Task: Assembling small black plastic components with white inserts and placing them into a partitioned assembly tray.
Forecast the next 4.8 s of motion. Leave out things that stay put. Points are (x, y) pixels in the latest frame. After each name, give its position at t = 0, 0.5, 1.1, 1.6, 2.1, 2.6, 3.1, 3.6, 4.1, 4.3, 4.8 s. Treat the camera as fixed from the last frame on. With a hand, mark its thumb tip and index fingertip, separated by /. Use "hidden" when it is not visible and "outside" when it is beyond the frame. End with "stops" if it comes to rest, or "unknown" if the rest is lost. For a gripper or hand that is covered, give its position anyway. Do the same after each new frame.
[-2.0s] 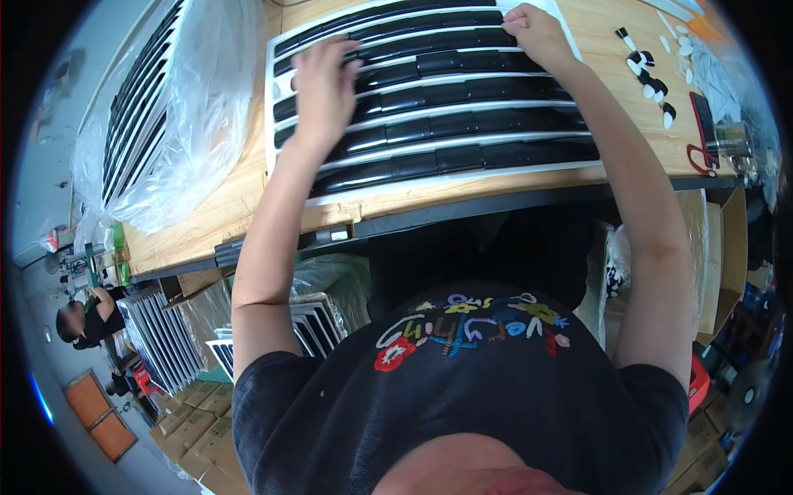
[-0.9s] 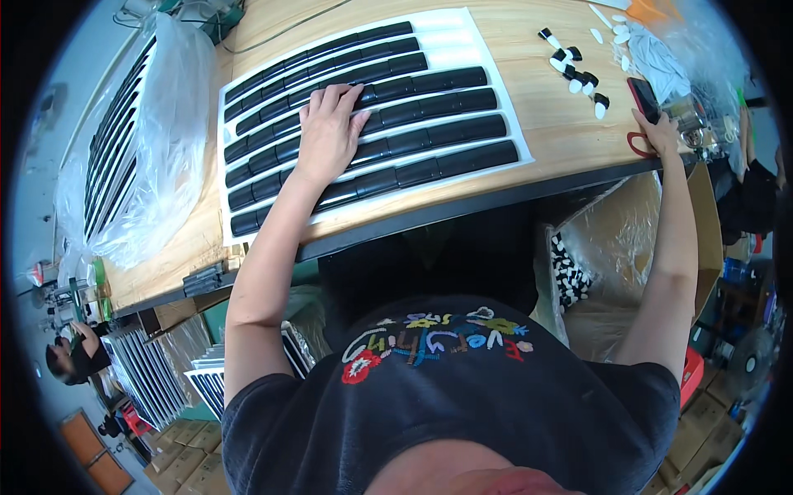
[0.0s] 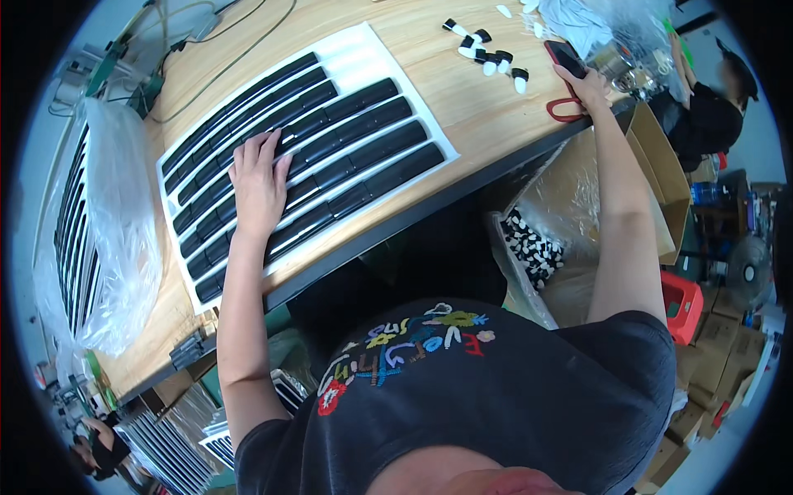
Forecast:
black plastic cap: (323, 92) (323, 92) (332, 88) (355, 96) (340, 103) (320, 95) (321, 96) (310, 101) stops
black plastic cap: (313, 77) (313, 77) (313, 77) (313, 77) (313, 77) (313, 77) (313, 77) (313, 77) (320, 71) (326, 67) (399, 155)
white brush insert with black base: (520, 80) (520, 80) (520, 80) (512, 82) (460, 93) (477, 94) (472, 97) (472, 95) (472, 97) (467, 94) (428, 128)
left hand: (287, 156)/(278, 133) (301, 95)/(325, 75) (317, 81)/(345, 75) (361, 104)/(341, 74) (348, 96)/(352, 73) (333, 85)/(339, 72) (317, 86)/(336, 71) (320, 87)/(340, 77) (319, 71)/(325, 60) (326, 66)/(329, 55) (413, 163)/(398, 129)
right hand: (555, 69)/(588, 68) (560, 74)/(591, 71) (571, 74)/(596, 67) (517, 74)/(519, 69) (471, 98)/(472, 93) (490, 96)/(488, 95) (484, 100)/(482, 96) (484, 99)/(484, 96) (483, 98)/(482, 96) (481, 99)/(479, 94) (453, 132)/(451, 122)

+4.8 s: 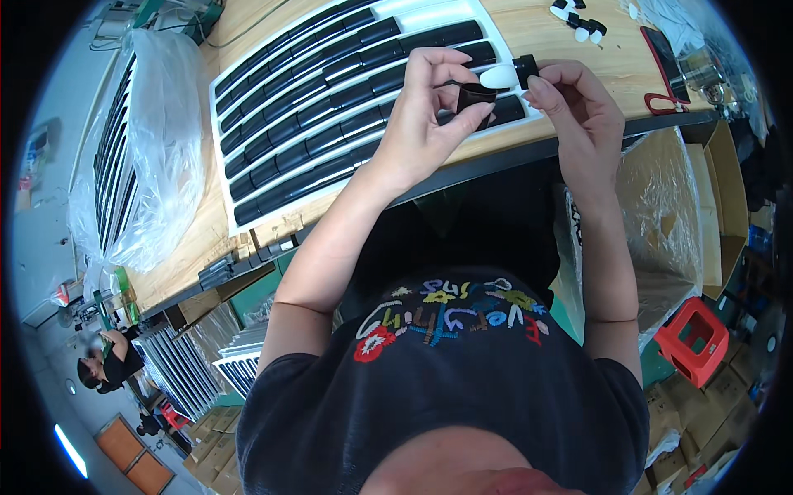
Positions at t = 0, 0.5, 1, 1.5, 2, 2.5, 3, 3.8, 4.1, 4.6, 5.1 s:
black plastic cap: (476, 97) (447, 109) (439, 118) (438, 11) (405, 22) stops
black plastic cap: (359, 19) (359, 19) (365, 17) (369, 16) (369, 16) (416, 91) (385, 101) (171, 331) hidden hidden hidden
black plastic cap: (330, 31) (330, 31) (330, 31) (330, 31) (330, 31) (330, 31) (330, 31) (330, 31) (330, 31) (338, 31) (420, 57)
white brush insert with black base: (512, 74) (486, 112) (473, 118) (459, 7) (425, 16) stops
white brush insert with black base: (597, 32) (597, 32) (597, 32) (597, 32) (597, 32) (491, 66) (452, 88) (552, 66) (560, 67) (540, 73) (500, 51)
left hand: (488, 111)/(476, 72) (468, 110)/(465, 96) (465, 120)/(463, 111) (368, 5)/outside (374, 11)/outside (431, 84)/(440, 72) (407, 101)/(402, 87) (167, 341)/(165, 336) (123, 291)/(120, 291) (337, 22)/(349, 13) (435, 66)/(420, 38)
right hand: (537, 86)/(535, 75) (505, 118)/(514, 116) (477, 129)/(492, 140) (459, 2)/(468, 10) (604, 16)/(608, 20) (520, 70)/(530, 84) (484, 94)/(500, 100) (559, 72)/(563, 81) (566, 78)/(570, 81) (547, 82)/(553, 90) (527, 63)/(533, 76)

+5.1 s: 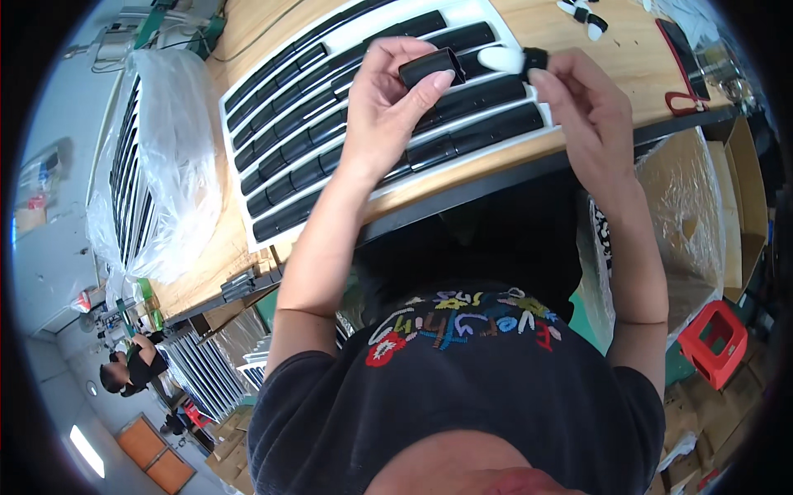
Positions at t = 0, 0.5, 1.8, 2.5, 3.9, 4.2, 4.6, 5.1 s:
black plastic cap: (431, 69) (459, 114) (450, 16) (450, 16) hidden hidden hidden hidden
black plastic cap: (312, 54) (312, 54) (313, 55) (421, 90) (363, 94) (348, 93) (324, 93) (309, 66)
white brush insert with black base: (515, 61) (498, 113) (469, 11) (469, 11) hidden hidden hidden hidden
white brush insert with black base: (596, 27) (596, 27) (596, 27) (500, 61) hidden hidden hidden (309, 32)
left hand: (448, 79)/(430, 49) (479, 115)/(473, 100) (308, 64)/(318, 45) (439, 96)/(422, 76) (334, 67)/(350, 61) (327, 69)/(345, 63) (305, 65)/(323, 60) (219, 97)/(312, 12)
right hand: (546, 74)/(553, 86) (507, 121)/(528, 129) outside (529, 67)/(528, 70) outside outside outside (550, 0)/outside

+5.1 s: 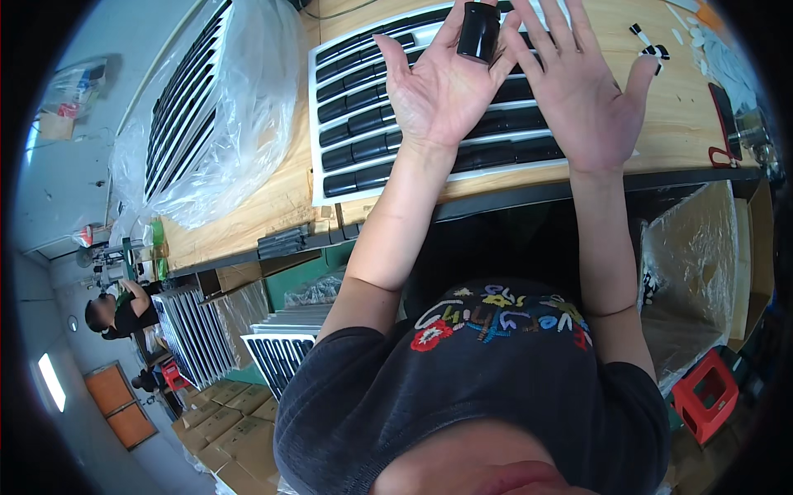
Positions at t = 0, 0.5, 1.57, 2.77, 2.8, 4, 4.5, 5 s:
black plastic cap: (478, 32) (471, 55) (513, 231) (555, 240) (568, 242) (479, 150) (550, 62) (553, 25)
white brush insert with black base: (482, 6) (477, 36) hidden hidden hidden hidden (572, 56) (571, 26)
left hand: (383, 20)/outside (429, 33)/(470, 18) (543, 217)/(527, 230) (573, 229)/(583, 195) (577, 241)/(596, 192) (458, 120)/(474, 128) (332, 83)/(336, 76) (195, 63)/(193, 52)
right hand: (661, 55)/outside (612, 42)/outside (572, 161)/(503, 184) (659, 130)/(624, 73) (656, 130)/(630, 75) (584, 87)/(524, 72) (559, 56)/(567, 47) (569, 22)/(579, 24)

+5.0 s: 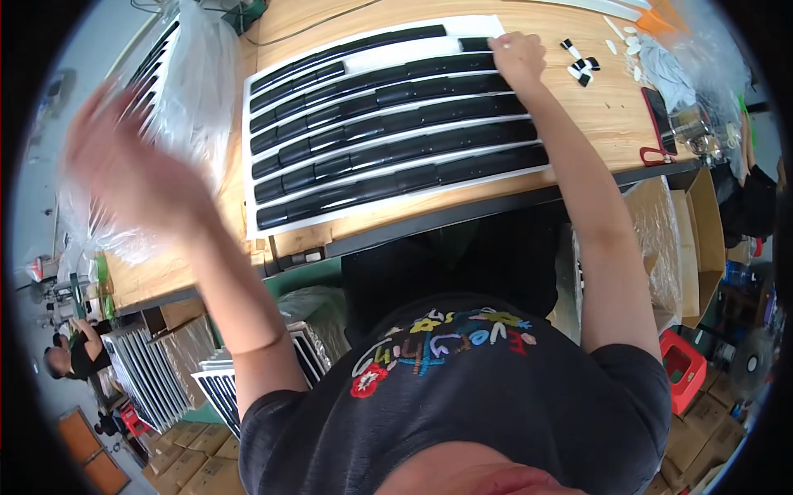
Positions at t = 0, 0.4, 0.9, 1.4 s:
black plastic cap: (331, 71) (319, 74) (314, 82) (291, 186)
white brush insert with black base: (492, 45) (475, 43) stops
white brush insert with black base: (580, 75) (568, 69) (527, 54) (258, 214)
left hand: (126, 105)/(125, 92) (309, 79)/(322, 68) (309, 75)/(300, 70) (310, 185)/(291, 167)
right hand: (490, 40)/(501, 41) (570, 67)/(577, 61) (534, 62)/(529, 49) (329, 168)/(320, 147)

